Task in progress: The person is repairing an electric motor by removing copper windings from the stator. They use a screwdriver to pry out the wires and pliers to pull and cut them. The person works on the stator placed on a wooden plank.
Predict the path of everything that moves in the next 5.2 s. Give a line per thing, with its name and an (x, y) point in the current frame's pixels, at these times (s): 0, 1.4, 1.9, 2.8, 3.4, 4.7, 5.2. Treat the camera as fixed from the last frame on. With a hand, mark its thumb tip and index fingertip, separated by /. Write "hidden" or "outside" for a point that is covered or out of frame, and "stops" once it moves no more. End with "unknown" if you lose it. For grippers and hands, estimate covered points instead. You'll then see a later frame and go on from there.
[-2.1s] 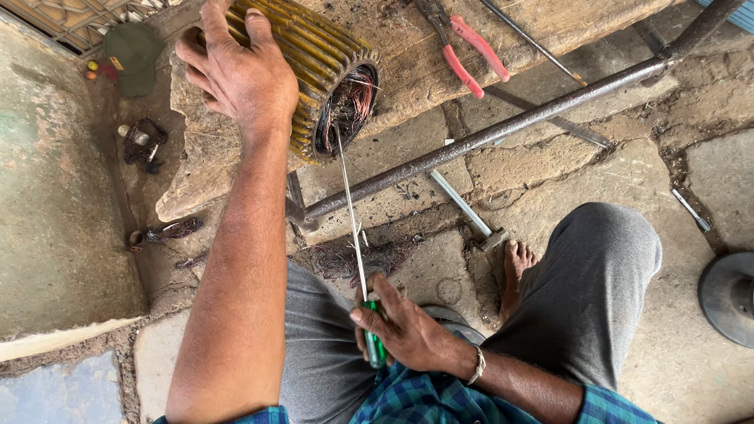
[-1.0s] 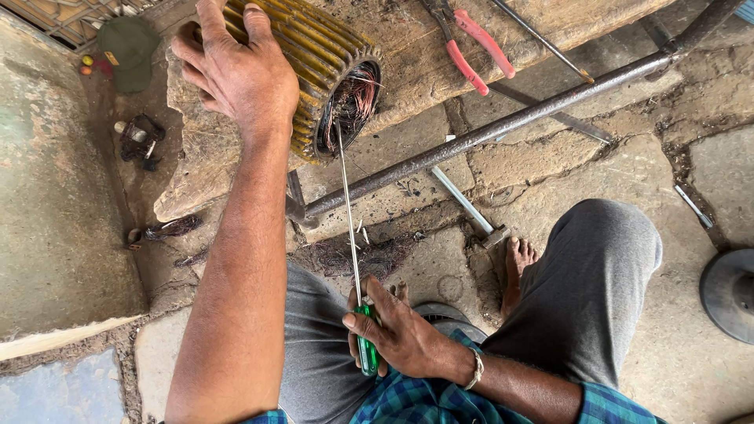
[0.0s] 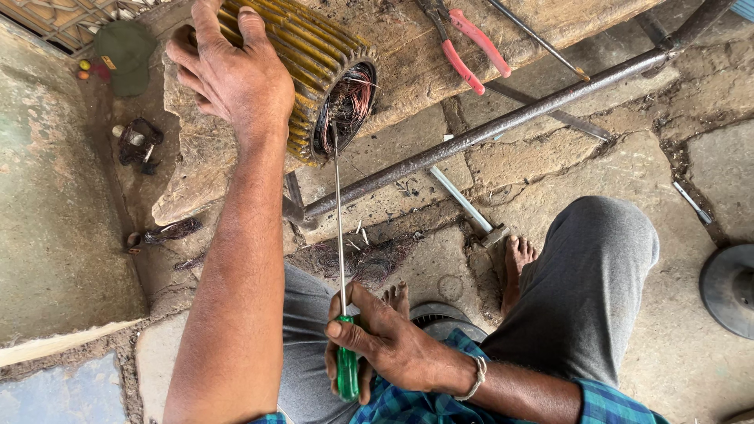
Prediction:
green-handled screwdriver: (343, 294) (351, 285) (363, 266) (451, 212) (459, 150) (466, 202) (465, 194)
left hand: (249, 19)/outside (310, 24)/outside (311, 30)/outside (311, 15)/outside (331, 35)/outside (357, 26)/outside (356, 27)/outside
right hand: (330, 320)/(335, 324) (344, 316)/(345, 324) (357, 301)/(345, 269) (448, 216)/(440, 197) (502, 161)/(496, 157) (503, 247)/(506, 225) (508, 227)/(508, 213)

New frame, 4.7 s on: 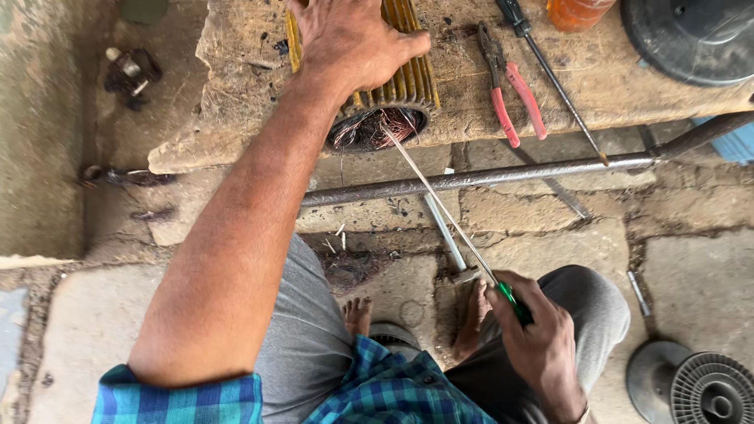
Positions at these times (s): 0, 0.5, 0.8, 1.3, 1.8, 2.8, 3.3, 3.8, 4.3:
green-handled screwdriver: (469, 245) (472, 237) (478, 246) (478, 229) (488, 213) (452, 212) (415, 254) (372, 270) (365, 266)
left hand: (423, 51)/outside (422, 52)/outside (419, 55)/outside (416, 53)/outside (414, 56)/outside (405, 54)/outside (390, 32)/outside stops
right hand: (493, 297)/(500, 277) (503, 280)/(504, 266) (512, 294)/(512, 277) (511, 276)/(511, 261) (535, 249)/(526, 243) (472, 235)/(468, 239) (428, 312)/(416, 310) (360, 313)/(356, 313) (346, 303)/(342, 303)

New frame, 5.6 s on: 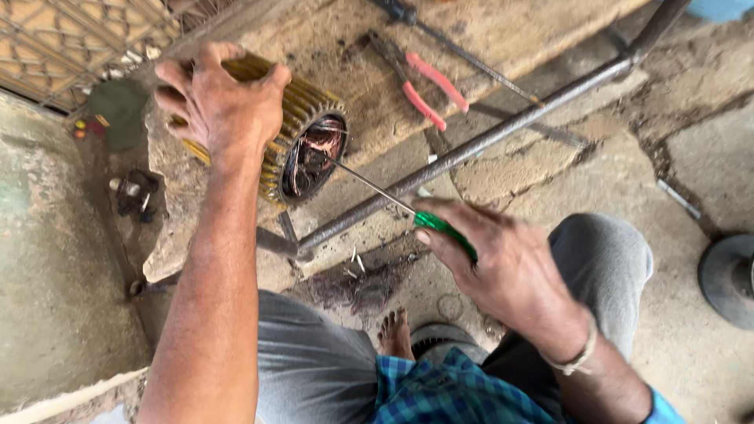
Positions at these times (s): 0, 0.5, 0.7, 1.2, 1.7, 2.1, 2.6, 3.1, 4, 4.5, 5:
yellow ribbed motor stator: (271, 125) (270, 128) (269, 129) (268, 132) (268, 130) (266, 133) (260, 132) (260, 133) (259, 134) (247, 135) (251, 137)
green-handled screwdriver: (403, 206) (381, 227) (390, 235) (390, 105) (341, 78) stops
red-handled pliers: (416, 79) (416, 79) (416, 79) (416, 79) (418, 87) (391, 209) (353, 198) (359, 167) (352, 177) (337, 193) (333, 201)
right hand: (425, 242)/(424, 214) (417, 265)/(411, 238) (441, 284)/(434, 247) (421, 141)/(429, 114) (418, 109)/(424, 83) (414, 233)/(405, 241) (373, 234)/(368, 209) (378, 185)/(394, 195) (360, 204)/(357, 201) (365, 225)/(366, 219) (353, 233)/(351, 238)

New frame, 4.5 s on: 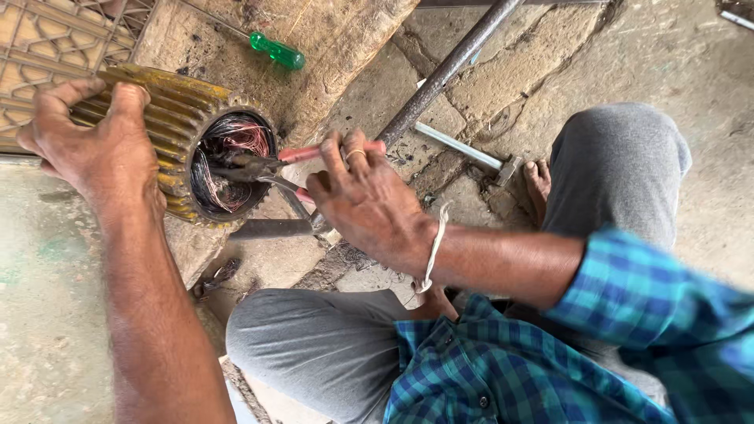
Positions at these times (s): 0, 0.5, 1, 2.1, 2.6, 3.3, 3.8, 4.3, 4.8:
yellow ribbed motor stator: (177, 141) (179, 143) (180, 141) (165, 144) (176, 145) (159, 139) (166, 134) (166, 141) (157, 132)
red-handled pliers: (289, 173) (296, 180) (310, 174) (268, 173) (279, 159) (265, 160) (257, 160) (250, 161) (242, 162)
left hand: (136, 97)/(94, 88) (130, 113)/(91, 106) (131, 95)/(83, 89) (115, 103)/(98, 87) (122, 95)/(64, 88) (111, 88)/(123, 89) (112, 83)/(112, 82) (112, 85)/(134, 82) (110, 87)/(67, 74)
right hand: (336, 196)/(338, 187) (331, 205)/(336, 209) (323, 197)/(340, 205) (325, 200)/(314, 170) (247, 203)/(266, 196) (281, 208)/(287, 193) (282, 191)/(298, 195) (280, 198)/(285, 172) (285, 193)/(273, 172)

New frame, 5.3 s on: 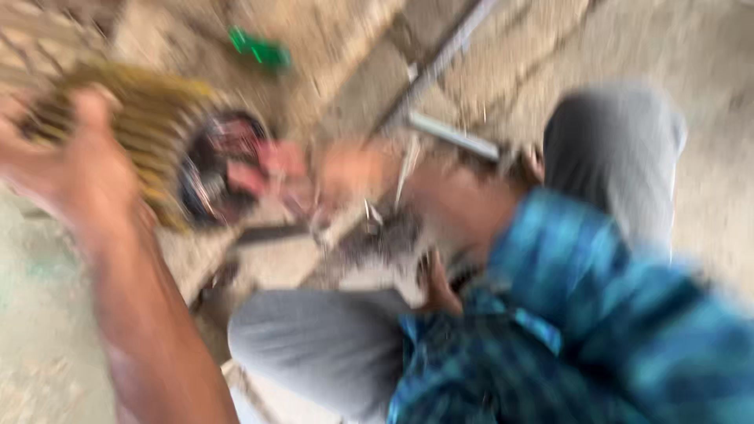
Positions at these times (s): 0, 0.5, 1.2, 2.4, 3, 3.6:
yellow ribbed motor stator: (159, 144) (160, 138) (163, 132) (192, 100) (195, 96) (173, 92)
red-handled pliers: (271, 171) (246, 172) (319, 206) (337, 157) (302, 122) (337, 135)
left hand: (103, 109)/(33, 89) (98, 108)/(56, 100) (101, 92)/(60, 88) (141, 52)/(70, 53) (149, 27)/(48, 27) (144, 5)/(45, 25)
right hand: (235, 214)/(268, 224) (264, 200)/(301, 205) (345, 236)/(376, 245) (368, 192)/(362, 164) (357, 145)/(320, 107) (356, 169)/(351, 156)

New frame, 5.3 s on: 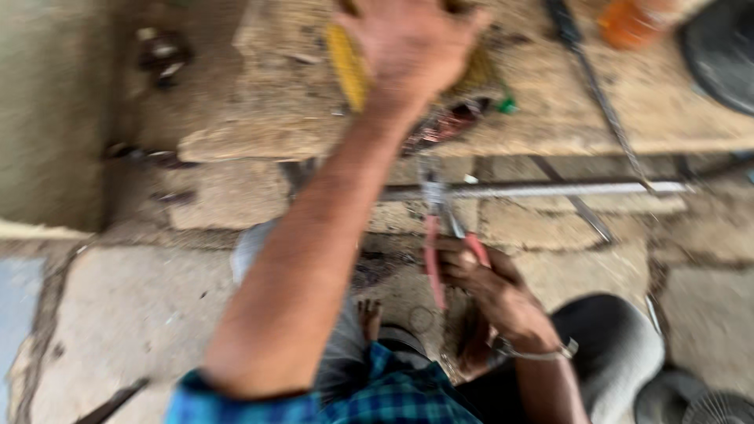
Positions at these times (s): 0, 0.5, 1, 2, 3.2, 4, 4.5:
red-handled pliers: (444, 226) (416, 212) (418, 208) (457, 183) (439, 176) (460, 210) (518, 106)
right hand: (470, 263)/(455, 246) (460, 241)/(416, 225) (452, 241)/(415, 226) (482, 218)/(485, 189) (459, 187)/(465, 198) (477, 240)/(478, 236) unknown

